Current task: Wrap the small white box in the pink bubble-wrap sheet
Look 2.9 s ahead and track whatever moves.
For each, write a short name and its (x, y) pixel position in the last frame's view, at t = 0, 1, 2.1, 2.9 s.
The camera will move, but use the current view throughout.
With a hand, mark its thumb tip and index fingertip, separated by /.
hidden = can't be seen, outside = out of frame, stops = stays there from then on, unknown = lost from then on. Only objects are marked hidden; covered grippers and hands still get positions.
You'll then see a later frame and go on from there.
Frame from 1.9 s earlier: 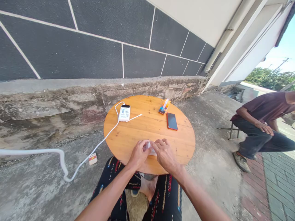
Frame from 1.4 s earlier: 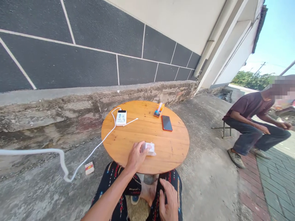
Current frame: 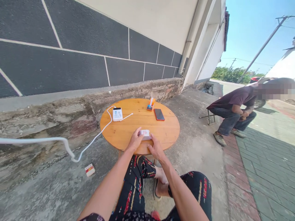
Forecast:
right hand: (149, 146)/(150, 134) (149, 146)/(151, 133) (148, 141)/(151, 130) (150, 141)/(148, 139)

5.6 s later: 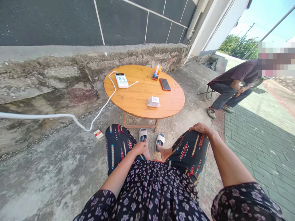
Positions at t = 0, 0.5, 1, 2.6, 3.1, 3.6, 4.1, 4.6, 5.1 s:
right hand: (191, 128)/(193, 131) (183, 126)/(184, 124) (181, 124)/(182, 123) (170, 119)/(172, 120) (171, 119)/(173, 120) (170, 118)/(172, 119) (168, 118)/(171, 120) (166, 133)/(163, 130) (167, 108)/(167, 102)

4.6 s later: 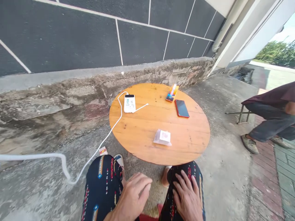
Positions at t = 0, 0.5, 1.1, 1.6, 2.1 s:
left hand: (147, 185)/(153, 186) (160, 138)/(160, 131) (162, 140)/(160, 126) stops
right hand: (176, 189)/(172, 181) (179, 153)/(180, 142) (165, 142)/(168, 127) (164, 142)/(167, 127) (171, 139)/(171, 129)

